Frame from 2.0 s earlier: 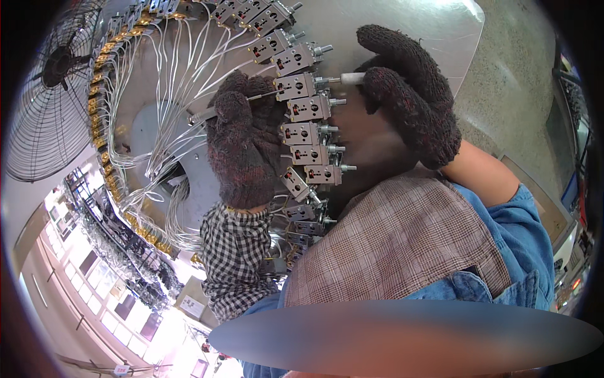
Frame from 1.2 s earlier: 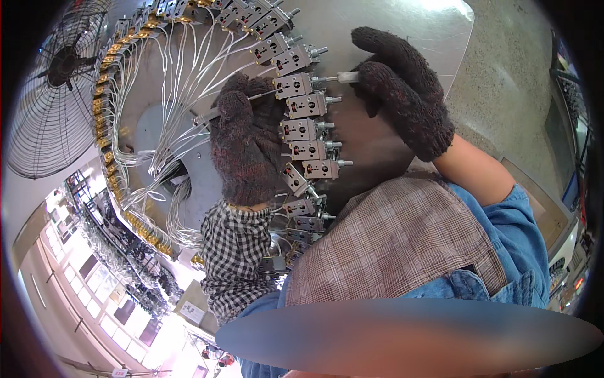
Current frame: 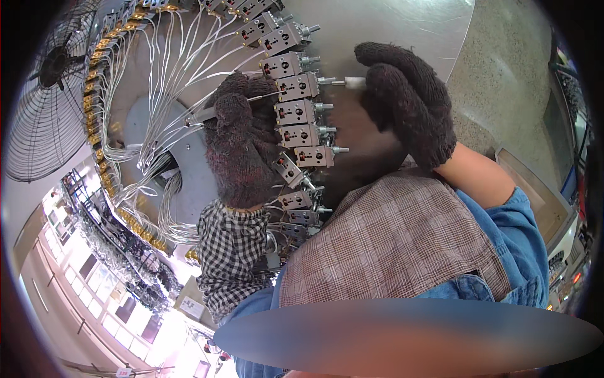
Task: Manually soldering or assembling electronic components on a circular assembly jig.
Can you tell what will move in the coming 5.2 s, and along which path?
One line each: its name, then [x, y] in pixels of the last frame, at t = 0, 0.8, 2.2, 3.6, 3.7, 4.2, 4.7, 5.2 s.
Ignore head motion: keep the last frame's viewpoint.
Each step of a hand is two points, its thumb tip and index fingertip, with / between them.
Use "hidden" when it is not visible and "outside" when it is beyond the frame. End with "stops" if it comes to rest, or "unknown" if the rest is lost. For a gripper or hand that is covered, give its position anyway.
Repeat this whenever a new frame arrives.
white-handled screwdriver: [355, 83] [355, 79] [354, 82] [370, 97] [364, 107] [358, 110] [361, 106] [360, 104]
grey-handled tester screwdriver: [210, 113] [215, 111] [213, 113] [205, 134] [210, 138] [219, 136] [219, 130] [224, 122]
left hand: [229, 102]/[244, 74] [231, 99]/[243, 76] [226, 105]/[245, 77] [219, 125]/[230, 95] [225, 131]/[237, 101] [243, 125]/[259, 102] [254, 123]/[266, 99] [240, 117]/[264, 102]
right hand: [382, 78]/[367, 52] [372, 86]/[360, 52] [373, 82]/[362, 54] [396, 96]/[384, 63] [391, 105]/[381, 70] [378, 113]/[370, 78] [386, 106]/[375, 72] [387, 94]/[373, 64]

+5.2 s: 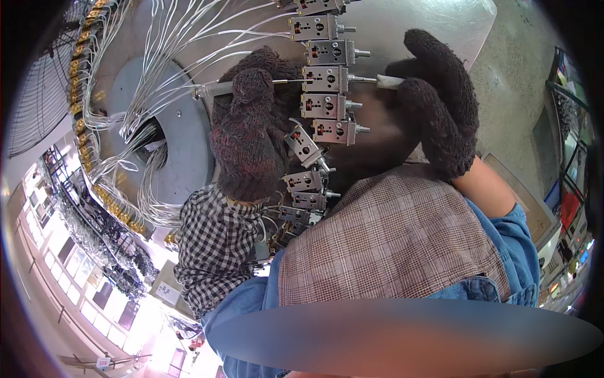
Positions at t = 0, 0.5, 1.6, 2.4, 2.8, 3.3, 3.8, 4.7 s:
white-handled screwdriver: [387, 82] [385, 83] [387, 86] [386, 82] [384, 83] [392, 105] [379, 109] [386, 111]
grey-handled tester screwdriver: [225, 88] [226, 88] [226, 88] [227, 88] [223, 86] [216, 107] [220, 122] [225, 109]
left hand: [246, 83]/[273, 70] [274, 91]/[270, 59] [254, 78]/[284, 59] [286, 89]/[283, 61] [242, 76]/[279, 55] [249, 103]/[257, 74] [240, 119]/[267, 87] [250, 104]/[268, 78]
right hand: [419, 76]/[404, 45] [405, 91]/[399, 57] [413, 91]/[409, 48] [413, 76]/[399, 52] [411, 84]/[403, 44] [418, 103]/[411, 69] [406, 111]/[402, 72] [406, 119]/[406, 78]

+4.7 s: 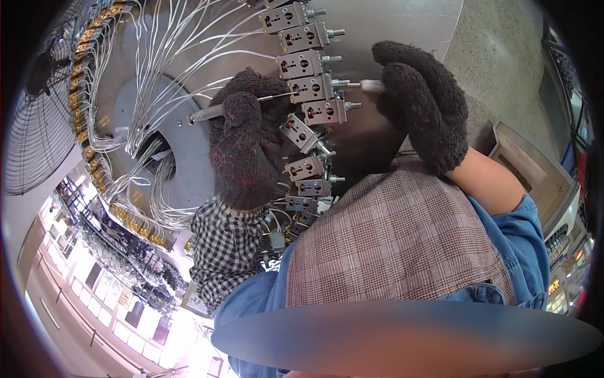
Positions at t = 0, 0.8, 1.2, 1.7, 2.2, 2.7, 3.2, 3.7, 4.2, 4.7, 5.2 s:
white-handled screwdriver: [371, 86] [372, 85] [370, 86] [371, 85] [369, 87] [398, 98] [379, 108] stops
grey-handled tester screwdriver: [216, 112] [220, 109] [217, 108] [220, 110] [217, 111] [219, 126] [225, 129] [226, 127] stops
left hand: [238, 103]/[253, 76] [257, 102]/[260, 75] [259, 103]/[260, 78] [242, 97]/[257, 73] [232, 100]/[252, 73] [235, 117]/[257, 90] [233, 119]/[277, 103] [249, 113]/[283, 99] [250, 110]/[283, 95] [254, 109]/[275, 95] [250, 109]/[283, 95]
right hand: [393, 90]/[385, 50] [388, 92]/[378, 54] [400, 78]/[385, 46] [399, 75]/[385, 46] [394, 77]/[380, 51] [422, 98]/[411, 64] [404, 109]/[396, 72] [400, 106]/[393, 71] [405, 101]/[391, 69] [395, 112]/[388, 79] [407, 111]/[396, 75]

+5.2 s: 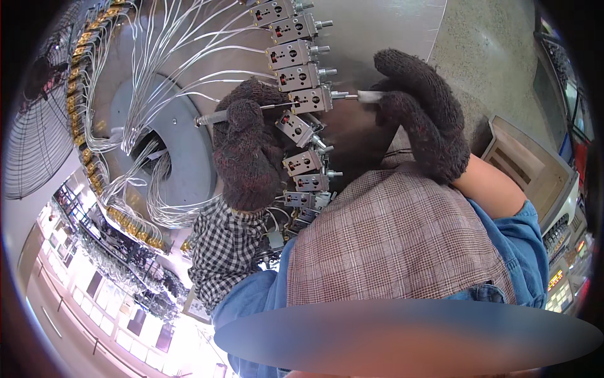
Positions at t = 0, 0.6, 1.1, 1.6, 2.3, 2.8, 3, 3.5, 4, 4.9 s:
grey-handled tester screwdriver: [221, 116] [222, 117] [230, 119] [223, 118] [227, 119] [223, 117] [225, 117] [223, 118] [177, 131] [235, 132]
metal thermostat switch: [295, 129] [295, 129] [295, 129] [295, 129] [295, 129] [295, 129] [295, 129] [295, 129] [295, 129] [319, 114]
left hand: [241, 102]/[274, 88] [244, 101]/[270, 88] [253, 101]/[274, 90] [243, 104]/[277, 91] [253, 104]/[273, 89] [248, 100]/[277, 87] [247, 100]/[276, 86] [247, 105]/[272, 86] [190, 119]/[207, 92] [255, 126]/[278, 115]
right hand: [395, 97]/[382, 63] [396, 101]/[383, 64] [399, 87]/[381, 65] [396, 93]/[385, 59] [395, 92]/[380, 68] [398, 93]/[385, 59] [396, 97]/[385, 58] [398, 100]/[387, 62] [372, 140]/[345, 107] [353, 148]/[323, 119]

